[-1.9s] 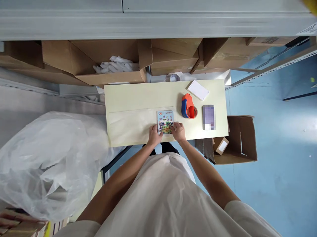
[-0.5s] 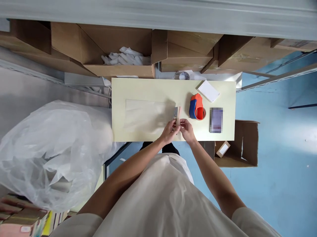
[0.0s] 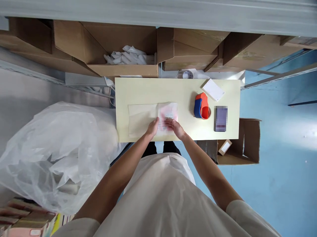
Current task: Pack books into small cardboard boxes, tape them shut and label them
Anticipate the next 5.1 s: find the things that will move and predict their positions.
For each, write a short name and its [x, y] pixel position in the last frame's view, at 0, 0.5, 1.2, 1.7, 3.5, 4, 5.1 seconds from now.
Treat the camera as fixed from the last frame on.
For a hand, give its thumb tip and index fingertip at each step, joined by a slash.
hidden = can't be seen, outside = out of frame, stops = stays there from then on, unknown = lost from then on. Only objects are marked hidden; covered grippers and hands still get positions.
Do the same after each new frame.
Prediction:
small colorful book: [167, 118] [169, 118] [177, 118] [164, 115] [132, 99] [124, 92] [125, 91]
translucent white wrapping sheet: [153, 120] [153, 120] [161, 118] [159, 116] [132, 100] [125, 93] [125, 91]
left hand: [158, 119]/[159, 120] [166, 124]/[163, 121] [173, 125]/[176, 123] [156, 118]/[159, 120] unknown
right hand: [173, 119]/[166, 120] [175, 122]/[176, 119] [175, 123]/[178, 122] [160, 122]/[163, 120] [140, 109]/[141, 103] [137, 105]/[140, 99] [114, 202]/[117, 194]

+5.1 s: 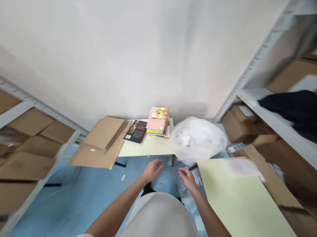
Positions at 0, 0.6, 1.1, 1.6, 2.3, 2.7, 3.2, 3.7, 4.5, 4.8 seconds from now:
small brown cardboard box: [104, 133] [104, 133] [103, 130] [104, 130] [97, 141] [101, 154] [122, 160] [188, 208] [255, 219] [263, 219]
left hand: [163, 167]/[163, 164] [96, 151]/[97, 152] [96, 143]/[98, 144] [96, 142]/[97, 144] [75, 153]/[78, 151] [68, 157]/[67, 152] [116, 143]/[119, 144] [182, 187]/[185, 190] [257, 208]/[259, 213] [256, 211]/[273, 218]
right hand: [179, 172]/[179, 171] [112, 154]/[112, 152] [105, 141]/[111, 136] [107, 136]/[113, 134] [109, 129]/[114, 125] [109, 130]/[115, 131] [138, 151]/[143, 152] [206, 235]/[203, 227] outside outside

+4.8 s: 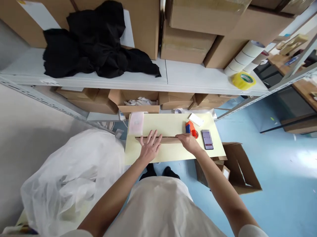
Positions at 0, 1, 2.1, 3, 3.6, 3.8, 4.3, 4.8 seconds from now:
small brown cardboard box: [164, 140] [167, 139] [168, 138] [169, 136] [167, 135] [166, 135] [166, 135] [168, 138]
left hand: [160, 144]/[163, 136] [158, 146]/[162, 137] [151, 142]/[147, 130] [162, 143]/[158, 127] [161, 142]/[158, 126] [157, 146]/[154, 138] [152, 139]/[143, 133] [153, 140]/[143, 126]
right hand: [180, 138]/[175, 138] [176, 135]/[179, 137] [177, 129]/[182, 127] [181, 132]/[185, 126] [178, 147]/[175, 138] [181, 148]/[176, 139] [176, 135]/[182, 125] [181, 136]/[177, 130]

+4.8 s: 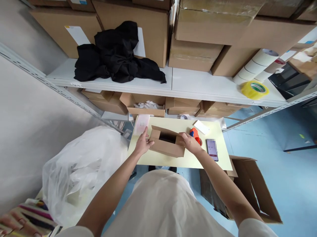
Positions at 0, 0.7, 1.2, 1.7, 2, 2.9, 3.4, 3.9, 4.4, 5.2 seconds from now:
orange and blue tape dispenser: [195, 137] [195, 137] [195, 137] [195, 137] [198, 134] [192, 120] [168, 137] [168, 138] [169, 138] [168, 141]
left hand: [153, 142]/[146, 127] [153, 143]/[155, 133] [155, 143]/[155, 133] [162, 147]/[160, 137] [169, 149]/[166, 137] [165, 152]/[164, 138] [163, 154]/[162, 140] [157, 134]/[159, 135] [160, 133]/[161, 136] [157, 138]/[157, 139]
right hand: [181, 142]/[178, 135] [180, 150]/[177, 144] [183, 140]/[185, 133] [182, 140]/[184, 132] [194, 137]/[192, 134] [198, 121]/[195, 122] [172, 129]/[177, 135] [173, 133]/[176, 137] [174, 132]/[176, 137] [173, 135]/[174, 139]

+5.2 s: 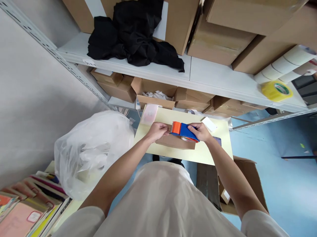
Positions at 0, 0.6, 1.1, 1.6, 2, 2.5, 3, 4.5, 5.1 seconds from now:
orange and blue tape dispenser: [185, 132] [189, 132] [187, 129] [184, 128] [184, 128] [197, 129] [210, 131] [217, 128] [212, 138]
left hand: [170, 128]/[169, 129] [160, 127]/[156, 129] [159, 126]/[156, 127] [160, 130]/[159, 126] [163, 129]/[159, 121] [169, 144]/[173, 121] [165, 143]/[168, 121] [190, 146]/[191, 136] [188, 138]/[190, 126]
right hand: [188, 127]/[187, 131] [192, 126]/[191, 130] [189, 127]/[189, 131] [187, 128]/[187, 131] [188, 127]/[187, 131] [194, 128]/[194, 132] [205, 133]/[202, 134] [192, 137]/[192, 137] [203, 144]/[203, 137]

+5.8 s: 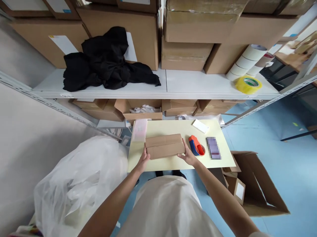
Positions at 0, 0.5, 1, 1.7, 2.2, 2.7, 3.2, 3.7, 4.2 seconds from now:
small brown cardboard box: [165, 146] [173, 143] [170, 143] [172, 144] [171, 142] [170, 140] [171, 141] stops
left hand: [148, 153]/[144, 142] [155, 140]/[156, 135] [151, 140]/[152, 140] [156, 144]/[155, 142] [155, 139]/[151, 144] [151, 139]/[148, 136] [158, 146]/[160, 140] [160, 150]/[159, 138] [163, 156]/[159, 136]
right hand: [177, 154]/[182, 138] [187, 134]/[188, 132] [186, 144]/[187, 138] [190, 141]/[190, 145] [189, 139]/[188, 144] [190, 139]/[187, 141] [177, 151]/[174, 142] [180, 152]/[173, 147] [179, 134]/[180, 125]

